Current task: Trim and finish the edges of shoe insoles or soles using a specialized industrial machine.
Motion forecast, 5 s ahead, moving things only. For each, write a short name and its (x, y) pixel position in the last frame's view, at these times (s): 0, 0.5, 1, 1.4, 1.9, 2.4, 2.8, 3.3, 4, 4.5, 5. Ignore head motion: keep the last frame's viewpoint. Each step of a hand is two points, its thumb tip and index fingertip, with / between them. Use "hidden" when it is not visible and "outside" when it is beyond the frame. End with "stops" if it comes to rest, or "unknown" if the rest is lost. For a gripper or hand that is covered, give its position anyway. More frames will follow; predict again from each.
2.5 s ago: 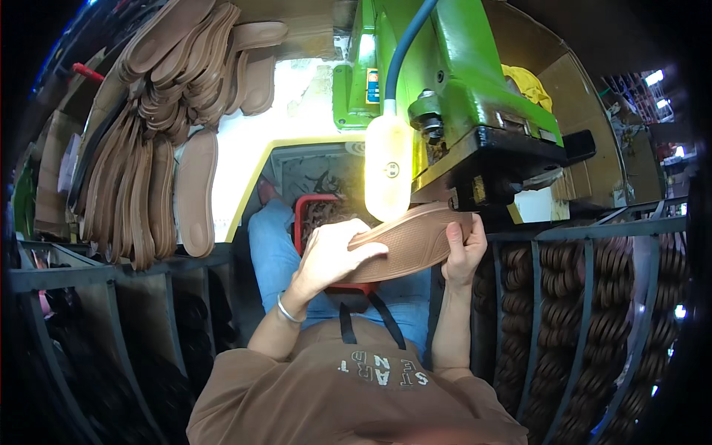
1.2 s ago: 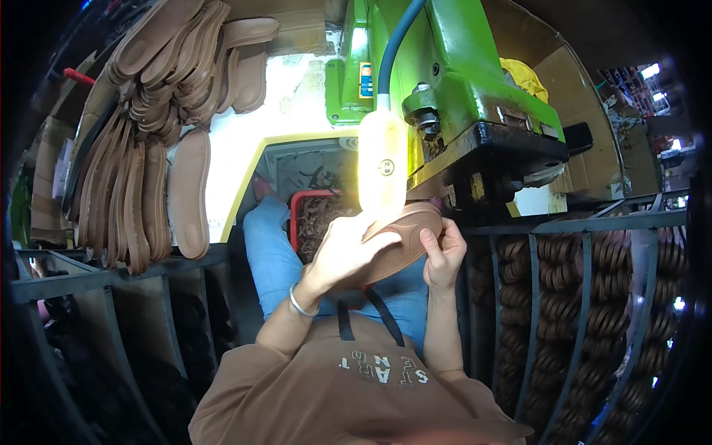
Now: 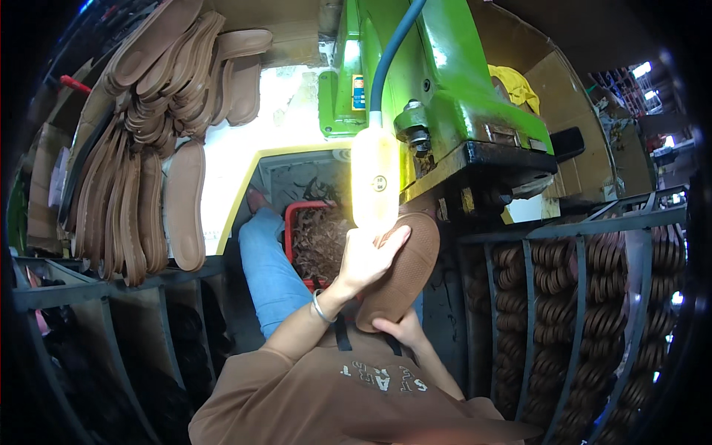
brown shoe sole: (400, 273) (421, 261) (408, 272) (416, 274) (423, 253) (438, 252) (429, 249) (438, 245) (343, 256) (387, 271) (490, 126)
left hand: (403, 236)/(401, 221) (389, 242)/(386, 226) (381, 235)/(380, 235) (403, 231)/(397, 234) (370, 249)/(365, 230) (412, 232)/(408, 231) (378, 237)/(375, 225) (384, 235)/(378, 223) (277, 264)/(272, 259) (378, 321)/(378, 306) (205, 237)/(181, 226)
right hand: (377, 320)/(381, 301) (446, 303)/(449, 288) (424, 322)/(424, 301) (414, 330)/(416, 311) (494, 251)/(493, 241) (466, 283)/(467, 269) (498, 250)/(494, 239) (499, 244)/(497, 236) (399, 229)/(399, 212) (393, 231)/(401, 226) (507, 203)/(497, 187)

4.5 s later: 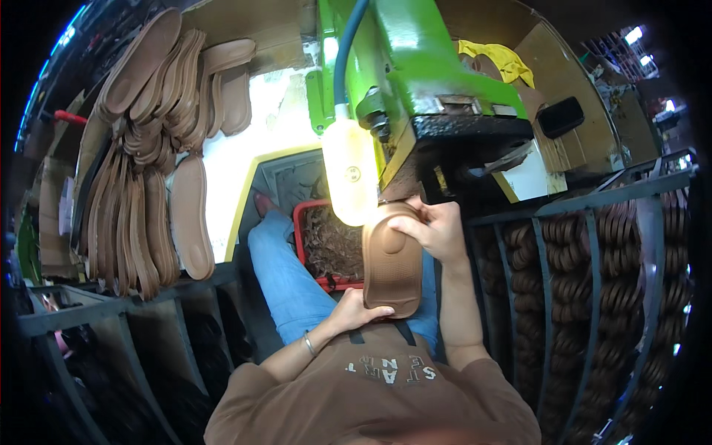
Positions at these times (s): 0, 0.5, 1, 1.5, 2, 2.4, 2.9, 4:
brown shoe sole: (393, 261) (481, 106) (492, 67) stops
brown shoe sole: (190, 216) (191, 206) (238, 214) (407, 262) (426, 258) (425, 229) (353, 249) (401, 266)
left hand: (390, 313)/(389, 298) (214, 245)/(191, 236) (238, 268)/(214, 251) (396, 245)/(394, 227) (398, 233)/(397, 220) (378, 234)/(376, 220) (291, 267)/(290, 251) (380, 245)/(373, 224)
right hand: (392, 222)/(400, 216) (509, 183)/(497, 168) (423, 152)/(415, 142) (423, 298)/(427, 275) (452, 304)/(458, 278) (493, 221)/(501, 203) (433, 217)/(435, 202) (427, 321)/(428, 308)

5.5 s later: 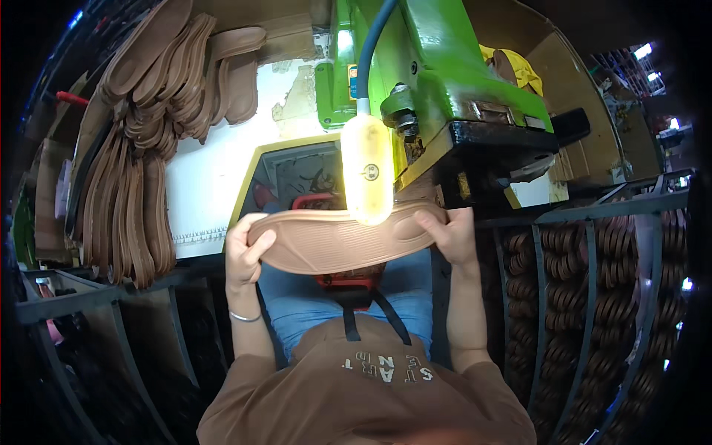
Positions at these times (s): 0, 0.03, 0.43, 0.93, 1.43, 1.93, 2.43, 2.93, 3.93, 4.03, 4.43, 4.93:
brown shoe sole: (504, 71) (504, 71) (504, 71) (504, 71) (504, 71) (504, 71) (508, 80) (495, 79) hidden hidden hidden (455, 58)
brown shoe sole: (345, 239) (342, 240) (372, 258) (397, 235) (360, 256) (538, 250) (567, 169) (542, 135) (549, 182) (543, 182) stops
black shoe sole: (81, 172) (81, 172) (81, 172) (81, 172) (81, 172) (81, 172) (81, 172) (81, 172) (81, 172) (81, 172) (72, 200) (388, 243)
left hand: (276, 233)/(274, 224) (270, 237)/(268, 230) (351, 294)/(345, 287) (378, 223)/(368, 200) (332, 271)/(321, 259) (392, 257)/(388, 236) (493, 88)/(473, 75) (478, 104)/(462, 76) (158, 230)/(131, 228) (102, 235)/(79, 243) (85, 243)/(73, 230) (337, 299)/(345, 281)
right hand: (418, 214)/(424, 185) (407, 217)/(415, 185) (384, 216)/(398, 191) (468, 205)/(469, 199) (390, 209)/(418, 192) (559, 242)/(570, 232) (537, 192)/(554, 196) (510, 151)/(531, 137) (537, 199)/(541, 203) (533, 196)/(540, 205) (487, 228)/(496, 224) (365, 266)/(368, 246)

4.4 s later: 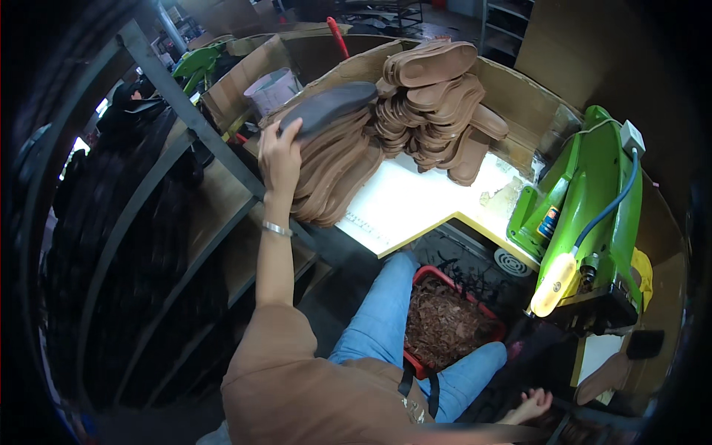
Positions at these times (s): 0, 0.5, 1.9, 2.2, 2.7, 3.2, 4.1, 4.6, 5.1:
black shoe sole: (325, 107) (495, 342) (605, 378) stops
brown shoe sole: hidden hidden (354, 155) (470, 331) (491, 363) (528, 362) (478, 336) (517, 339) (479, 342)
left hand: (297, 140)/(300, 122) (427, 352)/(448, 344) (346, 184)/(321, 156) (465, 335)/(476, 283) (520, 338)/(524, 329) (512, 337)/(518, 326) (441, 336)/(445, 328) (517, 326)/(518, 316) (476, 341)/(476, 329)
right hand: (542, 389)/(549, 391) (466, 346)/(476, 335) (532, 369)/(536, 363) (484, 363)/(486, 350) (447, 397)/(457, 384) (553, 393)/(563, 385) (520, 334)/(531, 318) (548, 363)/(557, 361) (518, 327)/(530, 311)

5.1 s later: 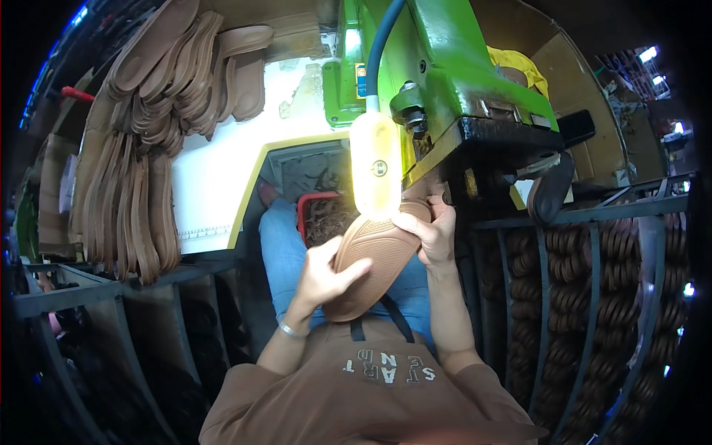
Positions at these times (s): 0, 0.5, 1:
brown shoe sole: (373, 260) (410, 266) (441, 245)
left hand: (369, 261)/(361, 247) (395, 237)/(390, 217) (417, 230)/(415, 210)
right hand: (400, 217)/(403, 188) (426, 324)/(427, 310) (480, 275)/(482, 262)

